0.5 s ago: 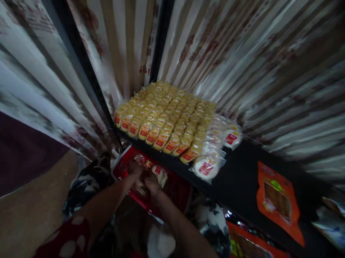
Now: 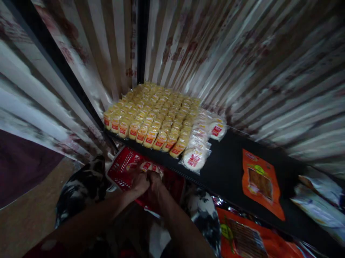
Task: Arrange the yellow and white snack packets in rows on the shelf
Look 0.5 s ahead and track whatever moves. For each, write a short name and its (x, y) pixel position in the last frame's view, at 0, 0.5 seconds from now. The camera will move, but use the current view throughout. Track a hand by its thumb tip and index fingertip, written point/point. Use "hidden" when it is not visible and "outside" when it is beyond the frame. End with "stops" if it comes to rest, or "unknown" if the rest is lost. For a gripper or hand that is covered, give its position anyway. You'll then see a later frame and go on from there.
white round snack packet: (146, 169) (148, 176)
left hand: (147, 180)/(150, 181) (144, 179)/(143, 176)

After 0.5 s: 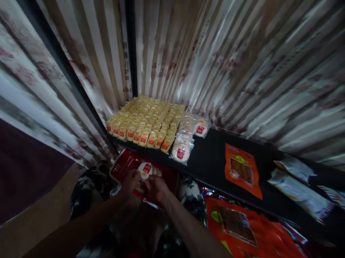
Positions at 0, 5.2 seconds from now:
white round snack packet: (145, 171) (202, 133)
right hand: (147, 177)/(149, 174) (156, 177)/(154, 179)

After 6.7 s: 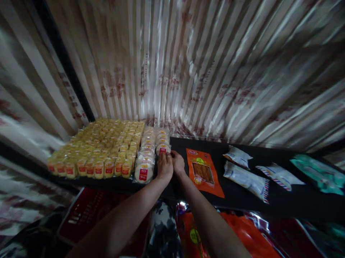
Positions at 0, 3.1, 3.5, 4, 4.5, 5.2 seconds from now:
white round snack packet: hidden (106, 213) (142, 191) (169, 165) (163, 154) (163, 154)
left hand: (168, 156)/(165, 151) (99, 224)/(99, 211) (130, 203)/(131, 186) (168, 183)/(166, 166) (167, 173)/(164, 160) (171, 171)/(168, 160)
right hand: (168, 153)/(168, 153) (109, 215)/(110, 210) (145, 198)/(147, 190) (174, 168)/(175, 165) (169, 157)/(169, 154) (170, 157)/(173, 154)

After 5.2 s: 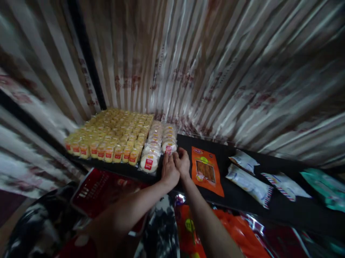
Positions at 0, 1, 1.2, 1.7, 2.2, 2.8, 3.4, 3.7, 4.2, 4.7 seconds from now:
white round snack packet: hidden hidden hidden hidden (111, 197) (126, 206) (173, 181) (174, 167) (170, 156) (169, 155)
left hand: (175, 165)/(173, 154) (122, 184)/(122, 187) unknown

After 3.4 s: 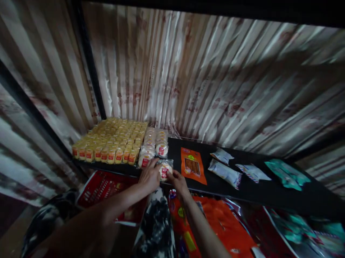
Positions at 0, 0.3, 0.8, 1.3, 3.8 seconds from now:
white round snack packet: (164, 171) (166, 162) (162, 155) stops
left hand: (158, 173)/(164, 166) (165, 177)/(167, 168) (164, 175)/(164, 163) (164, 175)/(165, 164) (122, 191)/(122, 184)
right hand: (166, 171)/(166, 172) (168, 163)/(168, 164) (166, 156)/(167, 155) (166, 156)/(170, 155) unknown

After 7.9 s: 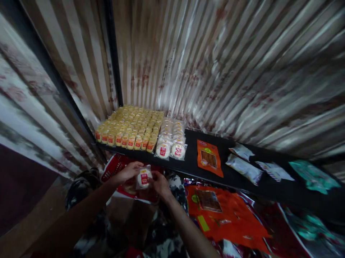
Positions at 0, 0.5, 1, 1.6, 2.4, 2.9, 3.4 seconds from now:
white round snack packet: (144, 178) (176, 163) (180, 155) (178, 151) stops
left hand: (142, 173)/(144, 167) (166, 164)/(170, 155) (176, 169)/(181, 160) (177, 168)/(180, 158) unknown
right hand: (149, 178)/(148, 175) (181, 166)/(182, 163) (184, 158)/(185, 156) (182, 155)/(184, 152) (135, 180)/(133, 180) unknown

